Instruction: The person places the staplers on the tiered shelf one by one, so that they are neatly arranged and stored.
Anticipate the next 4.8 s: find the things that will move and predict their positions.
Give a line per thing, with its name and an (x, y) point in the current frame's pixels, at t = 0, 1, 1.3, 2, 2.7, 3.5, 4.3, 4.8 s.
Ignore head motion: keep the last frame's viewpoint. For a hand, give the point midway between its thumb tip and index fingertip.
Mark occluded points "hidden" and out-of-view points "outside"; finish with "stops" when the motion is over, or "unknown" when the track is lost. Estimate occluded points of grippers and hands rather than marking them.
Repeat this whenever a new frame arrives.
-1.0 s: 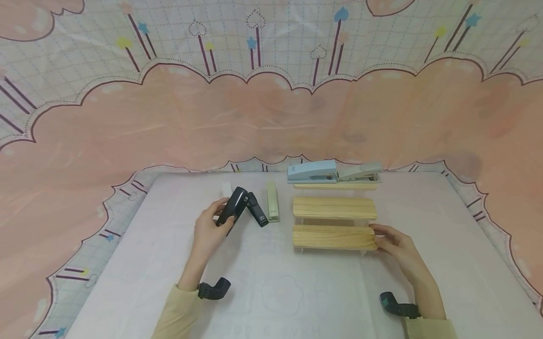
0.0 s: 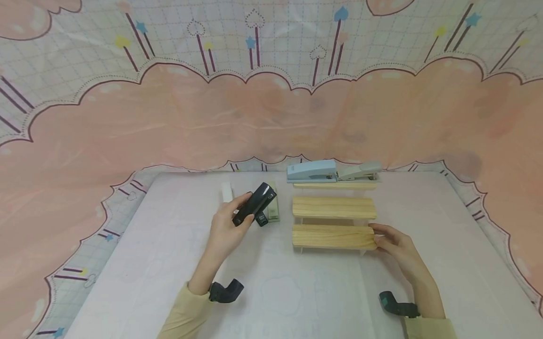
large black stapler: (255, 203) (301, 203) (313, 201) (340, 199) (355, 199) (365, 201) stops
left hand: (247, 206) (292, 204) (303, 201) (329, 197) (344, 196) (354, 197) stops

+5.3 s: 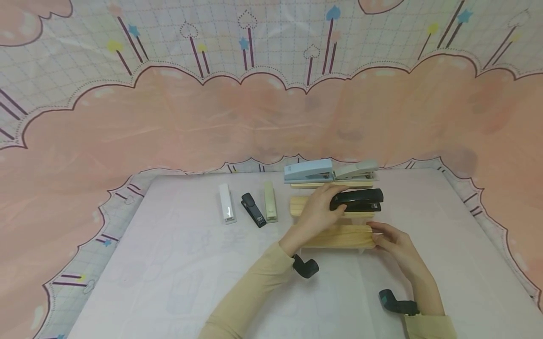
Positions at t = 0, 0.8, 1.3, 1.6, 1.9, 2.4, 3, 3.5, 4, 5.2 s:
left hand: (341, 196) (318, 197) (296, 198) (279, 197) (262, 198) (242, 200) (225, 198) stops

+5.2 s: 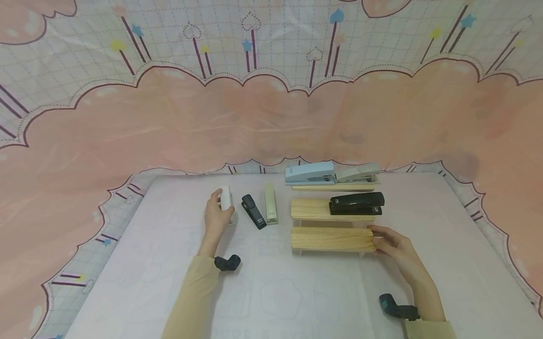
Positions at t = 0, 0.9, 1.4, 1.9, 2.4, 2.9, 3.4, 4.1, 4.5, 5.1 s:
white stapler: (226, 200) (225, 203) (228, 205) (229, 206) (238, 206) (247, 202) (261, 200) (275, 203) (287, 203) (302, 203)
left hand: (221, 198) (217, 203) (222, 204) (223, 204) (231, 204) (240, 201) (252, 200) (266, 201) (276, 200) (290, 200)

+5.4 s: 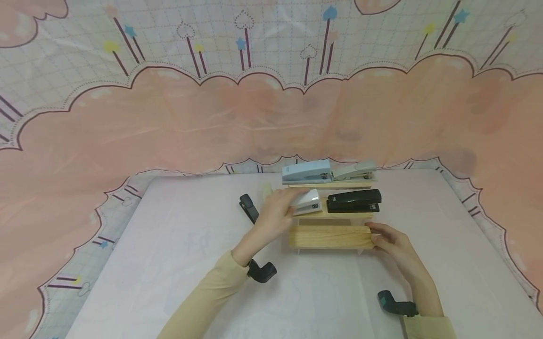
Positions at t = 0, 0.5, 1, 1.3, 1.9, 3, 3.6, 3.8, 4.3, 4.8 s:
left hand: (294, 198) (299, 199) (301, 197) (302, 197) (303, 196) (296, 194) (278, 194) (271, 196) (255, 199) (243, 202)

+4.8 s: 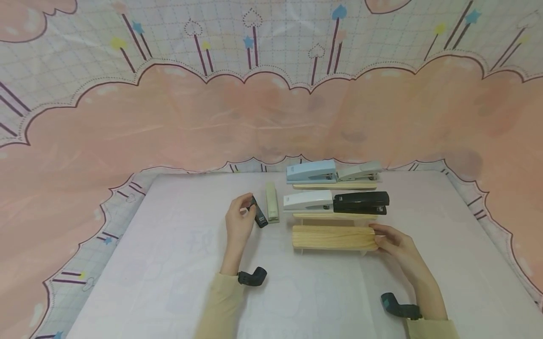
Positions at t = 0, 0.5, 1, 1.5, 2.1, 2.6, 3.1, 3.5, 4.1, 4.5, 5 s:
small black stapler: (257, 212) (255, 209) (252, 210) (251, 210) (250, 207) (246, 206) (244, 207) (244, 208) (240, 204) (240, 201) (239, 199)
left hand: (247, 201) (244, 203) (247, 205) (248, 204) (246, 206) (242, 207) (240, 207) (238, 207) (235, 203) (235, 199) (237, 196)

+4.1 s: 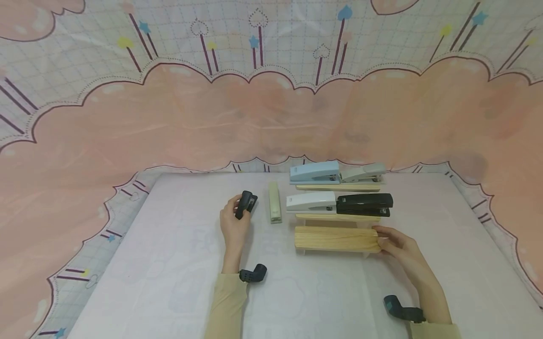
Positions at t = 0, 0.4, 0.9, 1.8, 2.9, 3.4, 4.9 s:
small black stapler: (246, 203) (246, 201) (247, 198) (254, 195) (287, 202) (306, 209) (349, 234)
left hand: (238, 203) (238, 199) (240, 196) (247, 193) (279, 200) (299, 208) (342, 231)

